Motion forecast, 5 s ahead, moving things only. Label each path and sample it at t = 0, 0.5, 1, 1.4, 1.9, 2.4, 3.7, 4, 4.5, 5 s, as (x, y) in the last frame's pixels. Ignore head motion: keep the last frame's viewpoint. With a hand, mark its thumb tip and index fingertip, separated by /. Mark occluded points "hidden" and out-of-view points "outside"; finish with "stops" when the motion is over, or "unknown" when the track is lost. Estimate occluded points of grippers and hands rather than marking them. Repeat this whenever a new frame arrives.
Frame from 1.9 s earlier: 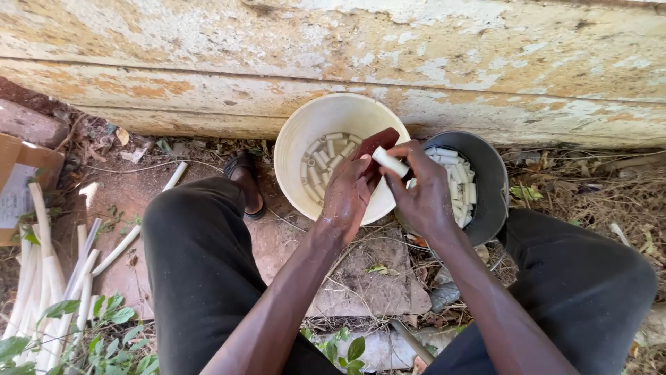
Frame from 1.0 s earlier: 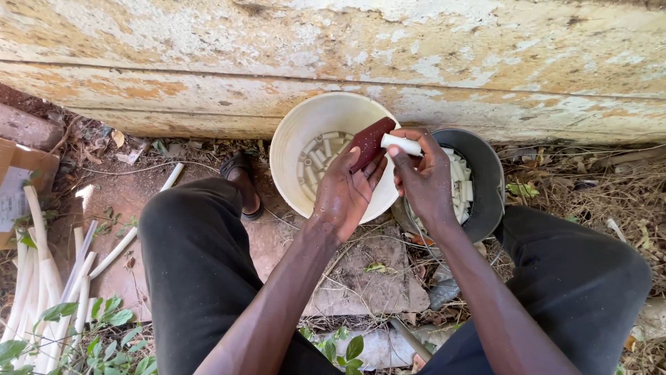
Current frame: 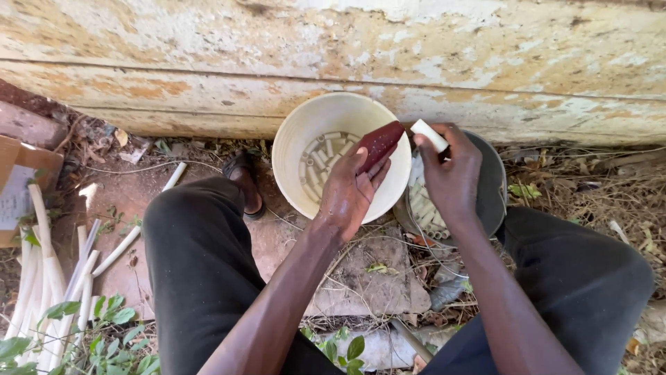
short white plastic pipe piece: (429, 135) (410, 147) (412, 146) (415, 144) (414, 144) (402, 152) (410, 143) (410, 138) (408, 140) (401, 143)
left hand: (361, 150)/(370, 134) (376, 157)/(382, 131) (377, 162)/(384, 136) (376, 160)/(385, 133) (380, 158)/(388, 131) (382, 165)/(397, 132) (373, 160)/(379, 135) (378, 157)/(385, 131) (373, 156)/(378, 133) (372, 155)/(379, 131)
right hand: (422, 132)/(425, 124) (400, 151)/(406, 144) (406, 143)/(412, 133) (404, 142)/(412, 132) (402, 150)/(406, 132) (393, 162)/(393, 148) (402, 148)/(407, 129) (415, 140)/(406, 125) (401, 140)/(404, 118) (396, 148)/(395, 126)

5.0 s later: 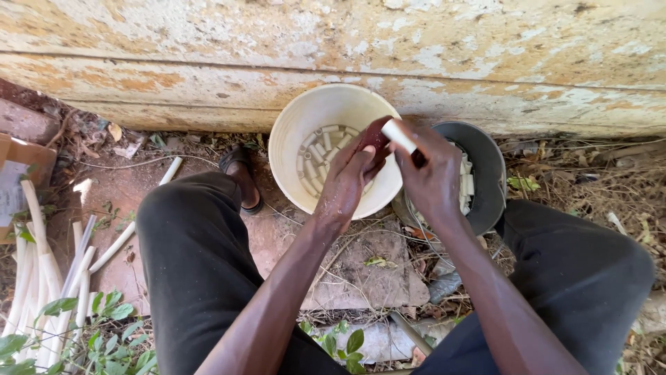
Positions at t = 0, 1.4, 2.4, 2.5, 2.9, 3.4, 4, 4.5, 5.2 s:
short white plastic pipe piece: (399, 136) (407, 131) (415, 130) (416, 129) (406, 138) (394, 140) (396, 141) (423, 124) (412, 134)
left hand: (370, 148)/(377, 124) (370, 148)/(378, 117) (360, 146)/(363, 120) (358, 142)/(360, 119) (359, 141)/(360, 116) (357, 139)/(357, 115) (362, 139)/(367, 120) (362, 144)/(365, 127) (372, 148)/(371, 128)
right hand: (393, 141)/(393, 119) (407, 138)/(405, 126) (411, 135)/(413, 123) (416, 136)/(409, 129) (405, 145)/(404, 134) (401, 142)/(387, 138) (394, 145)/(390, 128) (419, 122)/(421, 113) (403, 136)/(404, 124)

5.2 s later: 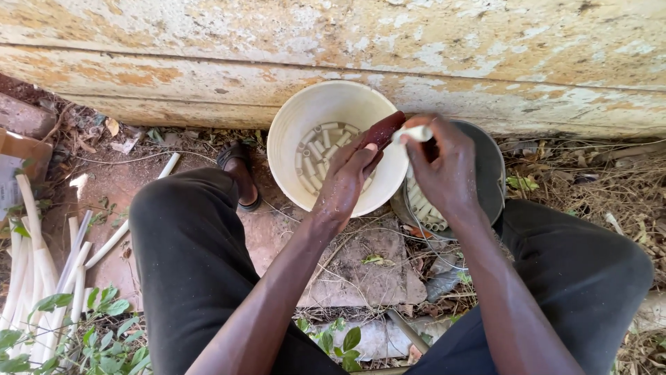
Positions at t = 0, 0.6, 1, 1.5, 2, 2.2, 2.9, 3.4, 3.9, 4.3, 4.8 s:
dark red folded sandpaper: (382, 131) (386, 135) (379, 133) (382, 137) (367, 124) (363, 127) (369, 123) (383, 120) (402, 133) (393, 164) (401, 163)
short white plastic pipe piece: (413, 134) (428, 126) (403, 139) (406, 144) (412, 131) (409, 131) (398, 143) (366, 155) (361, 169) (347, 155) (379, 149)
left hand: (373, 147)/(372, 127) (373, 154)/(383, 129) (372, 150)/(381, 126) (377, 154)/(388, 125) (356, 141)/(357, 118) (352, 142)/(351, 119) (365, 136)/(363, 117) (377, 143)/(378, 119) (375, 162)/(381, 142) (332, 133)/(366, 134) (371, 129)/(393, 130)
right hand: (405, 136)/(405, 124) (424, 126)/(424, 117) (402, 144)/(411, 124) (398, 147)/(405, 137) (409, 138)/(406, 126) (413, 136)/(397, 124) (401, 142)/(388, 134) (415, 132)/(405, 123) (425, 123)/(412, 117) (389, 149)/(393, 146) (414, 132)/(393, 149)

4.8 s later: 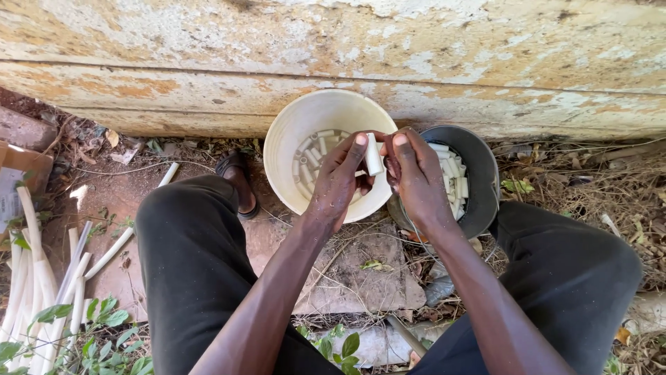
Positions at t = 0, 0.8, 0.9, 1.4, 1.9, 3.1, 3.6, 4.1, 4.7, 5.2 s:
dark red folded sandpaper: (392, 167) (396, 176) (394, 176) (394, 190) (391, 196) (392, 188) (394, 191) (385, 156) hidden hidden
short white plastic pipe piece: (371, 154) (374, 156) (375, 156) (377, 163) (378, 167) (367, 161) (363, 166) (353, 165) stops
left hand: (363, 134)/(384, 135) (369, 136)/(388, 133) (371, 136)/(386, 135) (372, 144)/(386, 146) (371, 148)/(386, 148) (357, 136)/(375, 144) (354, 139)/(368, 153) (322, 138)/(359, 156) (318, 134)/(356, 150) (318, 136)/(356, 150)
right hand: (405, 136)/(384, 153) (397, 141)/(389, 152) (396, 141)/(388, 151) (394, 141)/(390, 156) (391, 143)/(384, 160) (386, 147)/(386, 152) (390, 139)/(389, 148) (376, 148)/(372, 154) (378, 148)/(375, 156) (379, 142)/(375, 148)

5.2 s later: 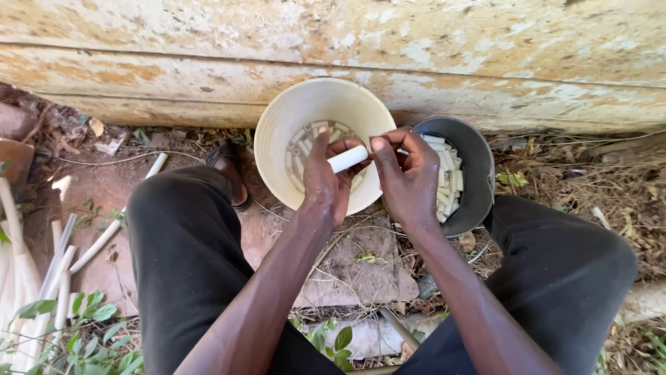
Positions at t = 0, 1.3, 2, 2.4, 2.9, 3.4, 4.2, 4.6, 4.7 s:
dark red folded sandpaper: hidden hidden (343, 141) (338, 123) (315, 94) (326, 99) (326, 100) (330, 103) (332, 106)
short white plastic pipe piece: (348, 158) (366, 165) (367, 148) (348, 153) hidden hidden (370, 161) (448, 163) hidden
left hand: (315, 130)/(355, 145) (343, 132)/(378, 154) (356, 137)/(368, 135) (351, 128)/(346, 125) (320, 108)/(324, 123) (332, 110)/(329, 117) (333, 110)/(329, 120) (336, 114)/(333, 122) (335, 116)/(334, 121)
right hand: (379, 137)/(375, 144) (400, 123)/(396, 128) (378, 146)/(367, 138) (353, 125)/(340, 137) (333, 139)/(334, 144) (334, 150)/(333, 155) (373, 163)/(370, 157) (444, 160)/(454, 146) (398, 157)/(397, 138)

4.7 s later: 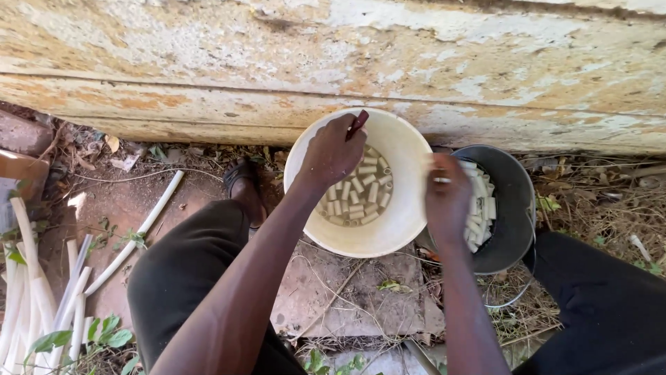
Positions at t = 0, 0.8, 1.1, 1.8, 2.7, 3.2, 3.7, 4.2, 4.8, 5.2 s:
dark red folded sandpaper: (357, 124) (352, 124) (261, 133) hidden hidden (440, 295) (418, 295) (412, 281) hidden hidden
short white plastic pipe piece: hidden hidden (300, 165) (279, 188) (419, 261) (389, 250) (386, 249) (387, 254) (375, 240) (389, 225)
left hand: (361, 136)/(359, 139) (357, 129)/(357, 138) (276, 146)/(282, 149) (271, 160)/(285, 163) (414, 260)/(409, 275) (382, 250)/(389, 223) (382, 226)/(391, 226) (365, 225)/(392, 238) (362, 215)/(384, 212) (362, 197)/(390, 201)
right hand: (427, 175)/(427, 156) (340, 184)/(338, 184) (295, 149)/(290, 166) (277, 199)/(269, 189) (404, 259)/(399, 237) (444, 254)/(429, 237) (414, 269)/(413, 249) (399, 262)/(401, 254) (398, 264)/(399, 265) (405, 273)/(402, 275)

